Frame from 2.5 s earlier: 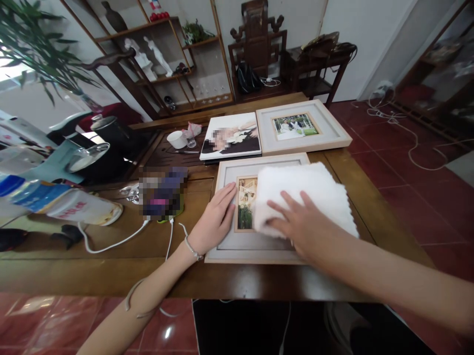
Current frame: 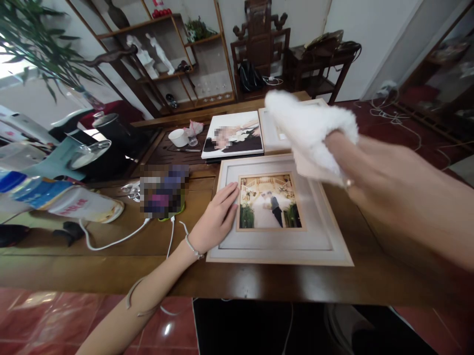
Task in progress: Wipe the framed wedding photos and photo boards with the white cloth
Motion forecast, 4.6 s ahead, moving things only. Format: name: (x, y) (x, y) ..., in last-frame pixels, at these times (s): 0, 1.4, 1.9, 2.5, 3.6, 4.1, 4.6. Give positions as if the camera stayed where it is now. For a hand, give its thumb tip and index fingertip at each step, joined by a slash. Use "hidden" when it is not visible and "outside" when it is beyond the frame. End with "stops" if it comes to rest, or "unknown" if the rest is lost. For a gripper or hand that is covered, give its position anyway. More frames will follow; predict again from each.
white cloth: (311, 135) (296, 166) (304, 222) (297, 179) (293, 177) (291, 220) (291, 150)
right hand: (350, 174)/(304, 146) (302, 194)/(269, 187) (307, 251)/(270, 245) (301, 211)/(268, 200) (302, 204)/(267, 198) (289, 247)/(260, 243) (297, 172)/(268, 171)

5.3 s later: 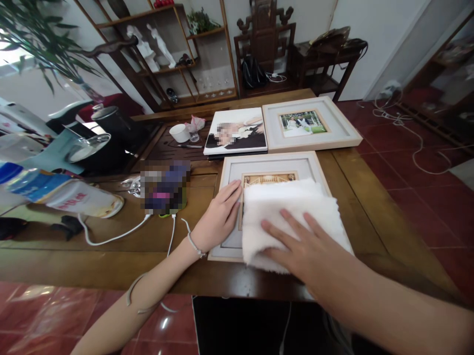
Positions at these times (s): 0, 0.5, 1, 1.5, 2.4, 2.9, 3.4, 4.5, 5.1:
white cloth: (293, 224) (290, 166) (290, 236) (284, 168) (279, 167) (280, 220) (298, 154) (309, 162) (309, 162)
left hand: (239, 203)/(248, 186) (240, 203)/(247, 186) (239, 203)/(246, 186) (238, 203)/(247, 186) (240, 201)/(245, 180) (241, 202)/(244, 180) (245, 209)/(250, 190) (245, 211)/(247, 192) (248, 213)/(251, 196)
right hand: (284, 256)/(260, 247) (289, 194)/(263, 185) (272, 269)/(257, 261) (284, 195)/(259, 189) (269, 189)/(253, 184) (255, 263)/(249, 254) (320, 158)/(273, 135) (319, 175)/(287, 167) (316, 187)/(287, 177)

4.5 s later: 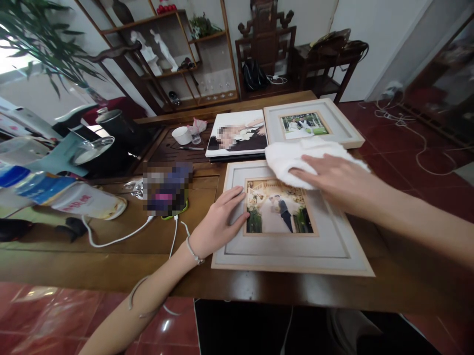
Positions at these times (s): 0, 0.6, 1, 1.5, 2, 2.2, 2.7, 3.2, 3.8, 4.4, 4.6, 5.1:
white cloth: (311, 164) (311, 164) (333, 229) (309, 158) (331, 236) (321, 217) (311, 179) (316, 216) (314, 191) (308, 205) (304, 162) (283, 215)
right hand: (322, 177)/(289, 169) (318, 189)/(289, 179) (343, 265)/(293, 244) (312, 183)/(283, 169) (320, 265)/(288, 257) (316, 239)/(283, 232) (307, 204)/(284, 199) (313, 233)/(278, 228) (307, 216)/(285, 213) (310, 228)/(276, 226) (317, 183)/(281, 178) (324, 233)/(264, 216)

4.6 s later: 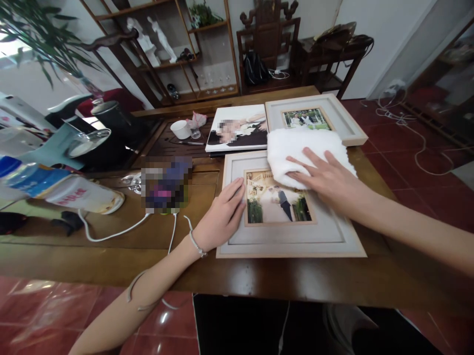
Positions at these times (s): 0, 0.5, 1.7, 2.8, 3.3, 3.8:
white cloth: (307, 158) (286, 212) (317, 233) (304, 215) (296, 173) (306, 219)
right hand: (320, 180)/(283, 175) (327, 231)/(266, 212) (314, 255)/(280, 253) (308, 238)/(274, 236) (296, 197)/(270, 193) (302, 240)/(277, 242)

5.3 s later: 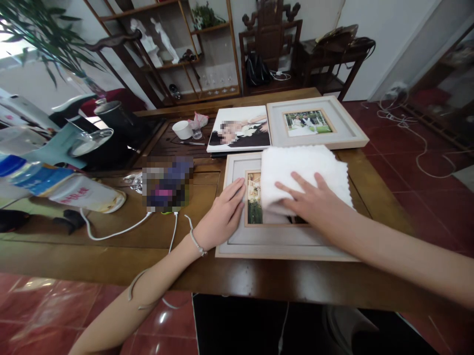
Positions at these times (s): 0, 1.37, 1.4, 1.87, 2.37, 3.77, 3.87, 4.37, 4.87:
white cloth: (305, 181) (295, 203) (295, 195) (274, 212) hidden (317, 168) (324, 186) (323, 182) (326, 203)
left hand: (243, 204)/(253, 185) (240, 202)/(250, 184) (240, 202)/(250, 183) (236, 194)/(239, 172) (249, 210)/(254, 188) (247, 204)/(254, 187) stops
right hand: (301, 206)/(277, 204) (292, 228)/(267, 226) (293, 219)/(266, 216) (251, 247)/(245, 243) unknown

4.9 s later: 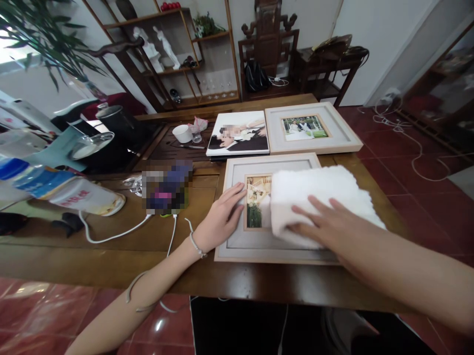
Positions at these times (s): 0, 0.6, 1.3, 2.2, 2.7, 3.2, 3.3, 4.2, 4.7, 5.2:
white cloth: (321, 205) (299, 165) (295, 211) (289, 235) (273, 206) (295, 150) (273, 111) (324, 180) (315, 209) (305, 168)
left hand: (243, 206)/(252, 191) (243, 206)/(251, 191) (243, 205)/(251, 190) (241, 204)/(250, 188) (239, 202)/(244, 178) (246, 208)/(252, 190) stops
right hand: (322, 234)/(284, 226) (309, 189)/(275, 179) (295, 250)/(266, 241) (286, 263)/(263, 258) (251, 240)/(241, 234) (324, 162)/(283, 140) (305, 142)/(264, 120) (329, 205)/(291, 197) (321, 231)/(283, 224) (308, 190)/(280, 184)

